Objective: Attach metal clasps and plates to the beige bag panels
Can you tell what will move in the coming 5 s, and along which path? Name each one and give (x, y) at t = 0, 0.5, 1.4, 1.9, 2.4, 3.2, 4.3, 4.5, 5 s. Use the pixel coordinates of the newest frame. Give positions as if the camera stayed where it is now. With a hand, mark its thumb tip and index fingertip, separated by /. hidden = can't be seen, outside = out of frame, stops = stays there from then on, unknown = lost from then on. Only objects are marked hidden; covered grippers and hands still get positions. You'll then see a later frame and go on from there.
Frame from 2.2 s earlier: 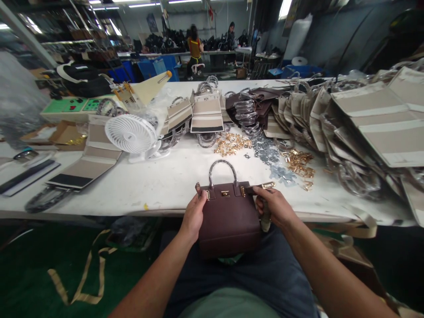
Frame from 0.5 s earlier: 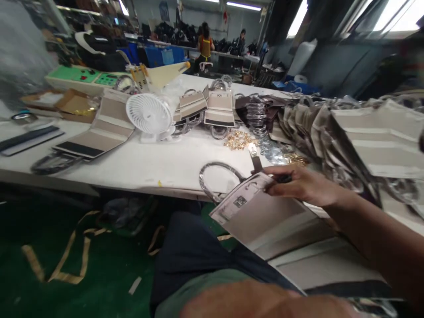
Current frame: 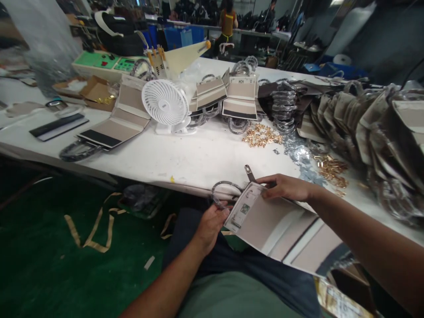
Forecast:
burgundy and beige bag panel with handles: (285, 231) (289, 221) (298, 219) (296, 222) (296, 234) (307, 225) (295, 221) (291, 225) (290, 224)
small hand tool with wrapped handle: hidden (284, 170) (267, 183) (259, 189) (285, 206) hidden hidden (303, 179) (317, 171)
left hand: (228, 211)/(228, 205) (249, 205)/(247, 208) (251, 203)/(248, 209) (250, 205)/(247, 210) (252, 207)/(247, 210) (251, 200)/(255, 182) (246, 199)/(253, 184) (244, 200)/(252, 183) (247, 203)/(252, 184)
right hand: (264, 198)/(251, 187) (268, 169)/(268, 171) (252, 174)/(260, 194) (246, 179)/(258, 197) (270, 179)/(272, 193) (261, 190)/(259, 192) (259, 193)/(255, 192) (299, 176)/(293, 176) (309, 173)/(306, 174)

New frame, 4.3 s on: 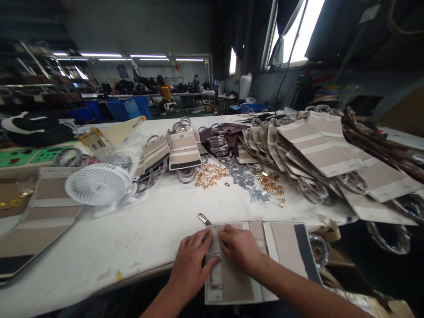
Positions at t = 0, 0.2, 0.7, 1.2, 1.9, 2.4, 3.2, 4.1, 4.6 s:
burgundy and beige bag panel with handles: (262, 256) (261, 261) (268, 261) (271, 267) (271, 267) (272, 264) (279, 278) (279, 273) (280, 271)
small hand tool with wrapped handle: hidden (252, 208) (259, 195) (220, 232) (221, 233) (231, 212) (207, 213) (201, 218) (199, 226)
small silver backing plate: hidden hidden (256, 200) (213, 235) (214, 234) (217, 232) (218, 241) (218, 237) (217, 236)
left hand: (214, 257)/(215, 235) (212, 258)/(214, 234) (216, 261)/(214, 235) (218, 262)/(214, 234) (211, 235)/(211, 233) (215, 233)/(214, 232) (215, 234)/(213, 233) unknown
right hand: (223, 242)/(221, 242) (248, 207)/(246, 207) (257, 198)/(256, 199) (216, 237)/(215, 240) (221, 235)/(219, 236) (218, 214)/(223, 220) (196, 209)/(210, 223) (190, 216)/(204, 229) (205, 206)/(216, 222)

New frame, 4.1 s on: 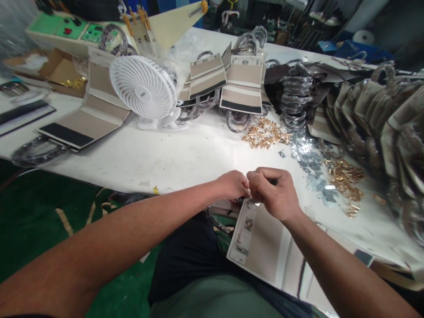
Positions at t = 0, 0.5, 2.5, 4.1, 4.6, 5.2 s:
burgundy and beige bag panel with handles: (290, 255) (292, 254) (224, 70) stops
burgundy and beige bag panel with handles: (96, 108) (96, 108) (90, 113) outside (183, 186) (219, 201)
small hand tool with wrapped handle: (268, 183) (265, 195) hidden (307, 221) stops
right hand: (248, 172)/(260, 196) (284, 172)/(290, 200) (248, 51)/(256, 61) (159, 264)/(142, 236) (246, 258)/(279, 253) outside

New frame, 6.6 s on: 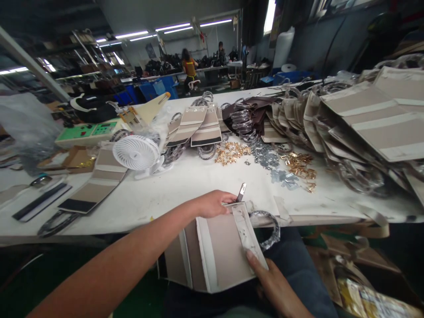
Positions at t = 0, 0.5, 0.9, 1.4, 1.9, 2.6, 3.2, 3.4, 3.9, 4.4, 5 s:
burgundy and beige bag panel with handles: (205, 252) (198, 242) (197, 239) (198, 237) (196, 234) (196, 238) (198, 239) (198, 241) (198, 240) stops
small silver backing plate: hidden hidden hidden hidden hidden hidden (245, 194) (231, 206) (236, 205) stops
left hand: (231, 214)/(244, 204) (230, 214)/(234, 210) (237, 222)/(235, 204) (236, 222)/(235, 204) (236, 221)/(236, 204) (233, 223)/(233, 204) (237, 226)/(234, 205) (237, 228)/(232, 206) (237, 227)/(235, 206) (236, 209)/(236, 206) (233, 208)/(236, 208)
right hand: (249, 249)/(247, 273) (258, 256)/(259, 251) (243, 211)/(240, 202) (246, 214)/(240, 203) (244, 215)/(237, 203) (289, 173)/(285, 173) (250, 192)/(248, 195) (233, 206)/(230, 209) (239, 205)/(237, 205) (239, 202)/(238, 205) (246, 176)/(245, 176)

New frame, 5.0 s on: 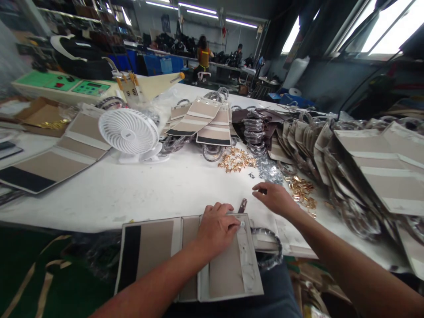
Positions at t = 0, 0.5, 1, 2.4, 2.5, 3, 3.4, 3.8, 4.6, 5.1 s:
burgundy and beige bag panel with handles: (189, 256) (191, 258) (191, 257) (192, 258) (192, 258) (196, 263) (195, 266) (194, 264) (195, 262) (197, 265)
small hand tool with wrapped handle: hidden hidden hidden (261, 218) (257, 220) (258, 215) (243, 209) (249, 216) (257, 220) (255, 215)
left hand: (237, 227)/(240, 228) (239, 226)/(240, 225) (241, 227)/(241, 225) (241, 226)/(241, 225) (241, 226)/(241, 225) (238, 220)/(229, 224) (240, 220)/(233, 216) (237, 221)/(230, 221) (237, 221)/(231, 221) outside/(250, 260)
right hand: (254, 193)/(252, 192) (254, 178)/(253, 177) (251, 253)/(249, 246) (281, 192)/(280, 206) (274, 196)/(276, 211) (247, 206)/(252, 224) (224, 208)/(238, 226) (246, 200)/(255, 221) (266, 203)/(271, 224) (251, 206)/(258, 225)

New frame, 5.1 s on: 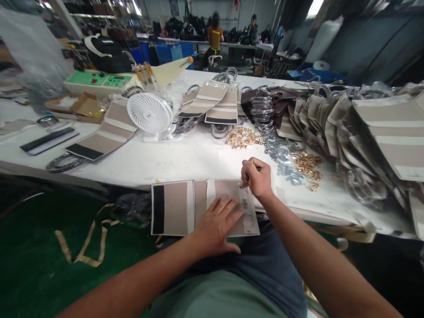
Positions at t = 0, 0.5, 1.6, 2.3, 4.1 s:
burgundy and beige bag panel with handles: (202, 208) (203, 206) (201, 207) (200, 209) (243, 179)
small hand tool with wrapped handle: (250, 175) (254, 196) (236, 194) (254, 209) (291, 182)
left hand: (242, 244)/(244, 207) (234, 238)/(246, 209) (232, 235)/(245, 208) (235, 238)/(244, 211) (227, 134)/(226, 140)
right hand: (243, 161)/(249, 177) (266, 174)/(270, 190) (222, 189)/(234, 202) (263, 188)/(267, 207) (293, 141)/(288, 162)

